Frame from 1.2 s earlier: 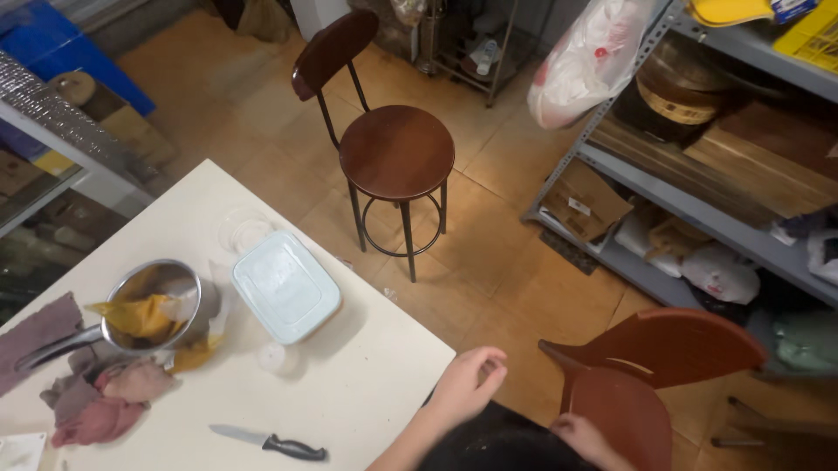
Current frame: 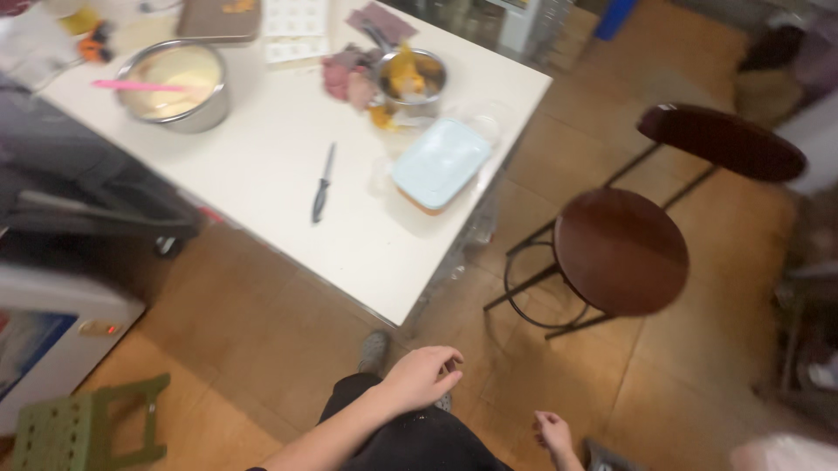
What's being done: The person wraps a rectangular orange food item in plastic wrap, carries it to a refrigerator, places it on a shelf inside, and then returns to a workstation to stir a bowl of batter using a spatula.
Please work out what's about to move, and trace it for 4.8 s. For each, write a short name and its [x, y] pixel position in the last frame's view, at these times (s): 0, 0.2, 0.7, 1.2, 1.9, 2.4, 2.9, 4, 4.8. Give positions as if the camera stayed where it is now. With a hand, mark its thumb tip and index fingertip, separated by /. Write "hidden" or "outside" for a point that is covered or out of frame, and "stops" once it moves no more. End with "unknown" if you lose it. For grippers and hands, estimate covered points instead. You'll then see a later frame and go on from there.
pink spatula: [147, 86] [147, 86] [147, 86] [147, 86] [147, 86] [147, 86] [147, 86] [194, 103] [177, 109]
left hand: [458, 376]/[457, 364] [434, 375]/[433, 363] [305, 345]/[308, 333] [176, 316]/[180, 307] [95, 211]/[97, 209] [80, 164]/[91, 161] [137, 118]/[146, 137] [119, 96]/[123, 112] [133, 74]/[136, 87]
right hand: [526, 387]/[522, 392] [492, 373]/[491, 378] [410, 364]/[415, 371] [282, 316]/[292, 316] [182, 213]/[187, 217] [194, 186]/[200, 191] [202, 209]/[211, 210] [214, 122]/[218, 122] [198, 134]/[205, 136]

